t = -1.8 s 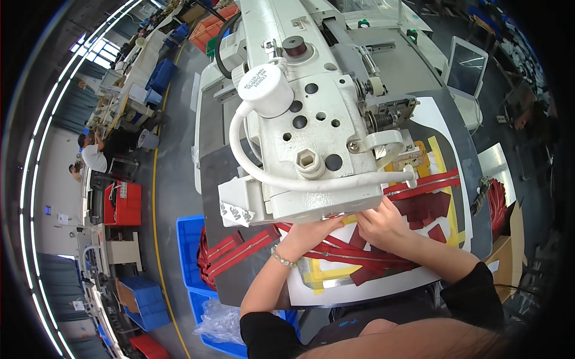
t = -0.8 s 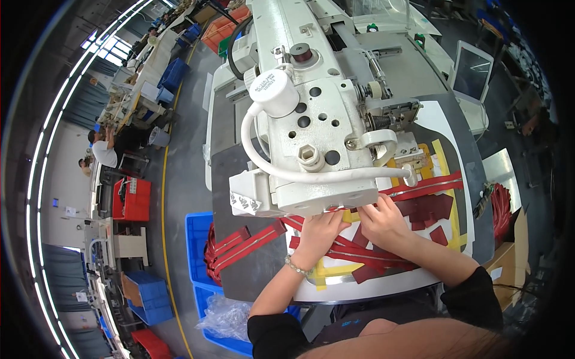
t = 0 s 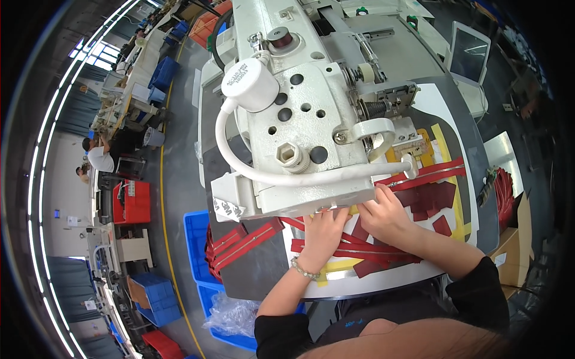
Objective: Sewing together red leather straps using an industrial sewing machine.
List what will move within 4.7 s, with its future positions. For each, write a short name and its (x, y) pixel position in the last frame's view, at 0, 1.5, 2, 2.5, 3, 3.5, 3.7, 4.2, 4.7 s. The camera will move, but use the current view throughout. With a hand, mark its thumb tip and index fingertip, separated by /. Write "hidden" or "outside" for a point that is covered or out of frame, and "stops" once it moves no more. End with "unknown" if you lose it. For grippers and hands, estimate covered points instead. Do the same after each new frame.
red zipper strap: (404, 180) (407, 178) (408, 169) (410, 170) (411, 171) (407, 177) (408, 176) (423, 173) (414, 176)
left hand: (347, 217)/(349, 198) (343, 215)/(345, 197) (340, 210)/(332, 194) (335, 208)/(335, 185) (341, 213)/(331, 198) (348, 217)/(329, 192) (351, 214)/(329, 189) (354, 213)/(332, 190) (354, 213)/(333, 193)
right hand: (367, 213)/(362, 196) (370, 212)/(367, 203) (372, 207)/(367, 199) (372, 209)/(365, 198) (373, 210)/(367, 201) (372, 211)/(368, 203) (373, 210)/(369, 203) (370, 165)/(371, 147) (368, 191)/(375, 181)

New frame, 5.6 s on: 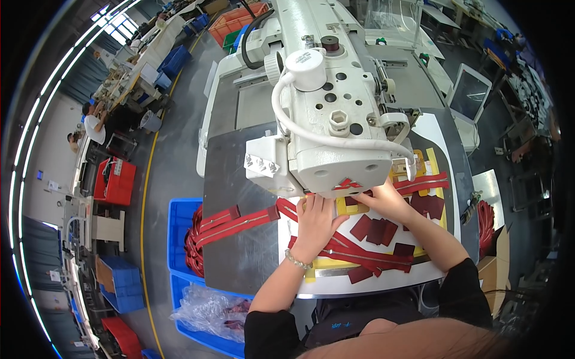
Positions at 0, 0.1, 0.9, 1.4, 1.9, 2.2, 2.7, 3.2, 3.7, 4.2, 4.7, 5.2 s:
red zipper strap: (401, 188) (400, 190) (399, 212) (393, 220) (371, 231) (367, 233) (361, 238) (362, 237) (375, 234) (375, 230) (367, 227) (305, 257)
left hand: (346, 217)/(332, 195) (347, 217)/(332, 194) (347, 220)/(354, 199) (334, 224)/(346, 211) (342, 221)/(346, 215) (341, 220)/(345, 211) (341, 217)/(345, 213) (341, 218)/(344, 219) (346, 223)/(345, 215) (347, 226)/(349, 220) (334, 210)/(333, 205) (298, 203)/(302, 196)
right hand: (355, 195)/(355, 191) (352, 197)/(354, 193) (366, 227)/(360, 222) (353, 236)/(366, 238) (352, 240)/(364, 242) (350, 239)/(366, 240) (355, 228)/(353, 239) (358, 224)/(355, 236) (357, 230)/(363, 229) (356, 233)/(361, 229) (392, 241)/(374, 222) (331, 307)/(311, 296)

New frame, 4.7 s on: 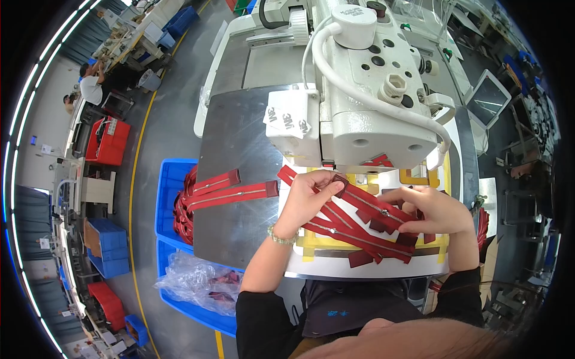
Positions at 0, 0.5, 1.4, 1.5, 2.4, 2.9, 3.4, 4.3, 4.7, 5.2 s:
red zipper strap: (382, 211) (308, 234) (325, 247) (325, 246) (287, 231) (285, 241) (284, 222) stops
dark red leather patch: hidden (392, 196) (392, 196) (392, 196) (392, 196) (392, 196) (387, 194) (376, 209) (372, 206) (370, 205)
left hand: (343, 186)/(342, 181) (305, 173)/(309, 166) (311, 190)/(315, 179) (311, 190)/(314, 179) (282, 178)/(285, 174) (315, 193)/(319, 187) (371, 230)/(385, 208) (370, 230)/(375, 221) (364, 213)/(360, 210) (363, 210)/(358, 210)
right hand: (401, 229)/(385, 206) (328, 290)/(307, 277) (325, 214)/(325, 218) (325, 214)/(325, 218) (359, 228)/(350, 222) (392, 199)/(387, 191) (390, 199)/(391, 198) (377, 218)/(376, 217) (371, 222)/(369, 208) (370, 217)/(369, 209)

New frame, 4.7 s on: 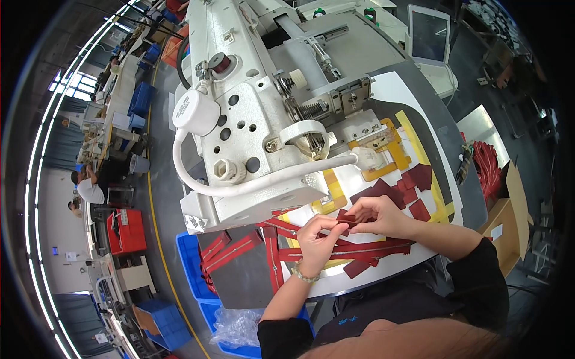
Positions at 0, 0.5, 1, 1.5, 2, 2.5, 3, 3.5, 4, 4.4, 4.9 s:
dark red leather patch: (346, 218) (345, 216) (345, 218) (345, 217) (344, 217) (343, 221) (333, 196) (328, 195) stops
left hand: (344, 225)/(338, 225) (344, 221)/(338, 224) (342, 220)/(336, 224) (345, 218)/(340, 222) (345, 218)/(335, 227) (342, 231)/(334, 233) (325, 210)/(321, 204) (323, 211)/(321, 198) (329, 213)/(324, 197) stops
right hand: (352, 232)/(347, 219) (352, 227)/(348, 219) (351, 227)/(349, 221) (352, 222)/(351, 220) (351, 221)/(351, 220) (349, 234)/(353, 232) (335, 199)/(343, 201) (327, 190)/(333, 193) (328, 193)/(335, 196) (346, 194)/(338, 189) (354, 196)/(334, 194)

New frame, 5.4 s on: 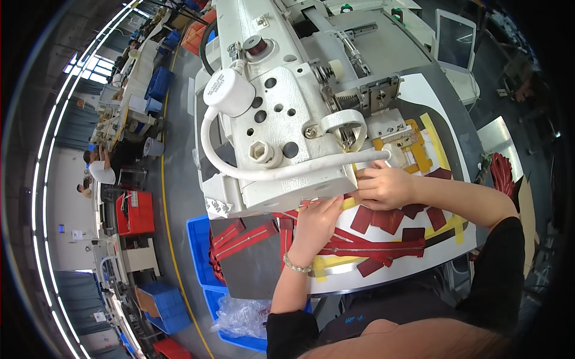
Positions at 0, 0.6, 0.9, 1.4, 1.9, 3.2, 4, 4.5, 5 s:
red zipper strap: (361, 249) (360, 250) (361, 257) (364, 204) (388, 166) (402, 169) (409, 166) (411, 168) (438, 160)
left hand: (338, 212)/(340, 197) (336, 252)/(337, 242) (341, 266)/(337, 255) (327, 222)/(326, 215) (369, 217)/(367, 194) (373, 231)/(376, 219) (373, 230)/(367, 209) (375, 233)/(372, 211) (374, 242)/(371, 218)
right hand: (367, 202)/(357, 196) (364, 205)/(358, 194) (364, 240)/(358, 228) (410, 194)/(403, 193) (425, 153)/(413, 141) (378, 173)/(365, 161) (387, 189)/(374, 186) (388, 193)/(375, 189) (386, 197)/(374, 190)

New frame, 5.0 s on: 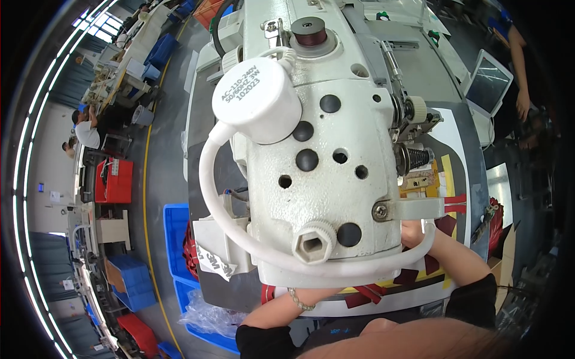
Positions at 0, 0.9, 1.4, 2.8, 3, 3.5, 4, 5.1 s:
red zipper strap: (447, 204) (426, 207) (436, 202) (430, 205) (433, 204) (408, 206) stops
left hand: (364, 271)/(366, 248) (356, 270)/(360, 250) (356, 271)/(360, 248) (326, 249)/(342, 237) (328, 247)/(332, 231) (333, 240)/(336, 230) (336, 238)/(345, 225) (341, 238)/(343, 223)
right hand: (387, 230)/(376, 221) (387, 234)/(376, 221) (390, 231)/(375, 221) (375, 239)/(361, 230) (375, 240)/(364, 230) (378, 233)/(368, 224) (377, 233)/(368, 226) (364, 237)/(358, 222)

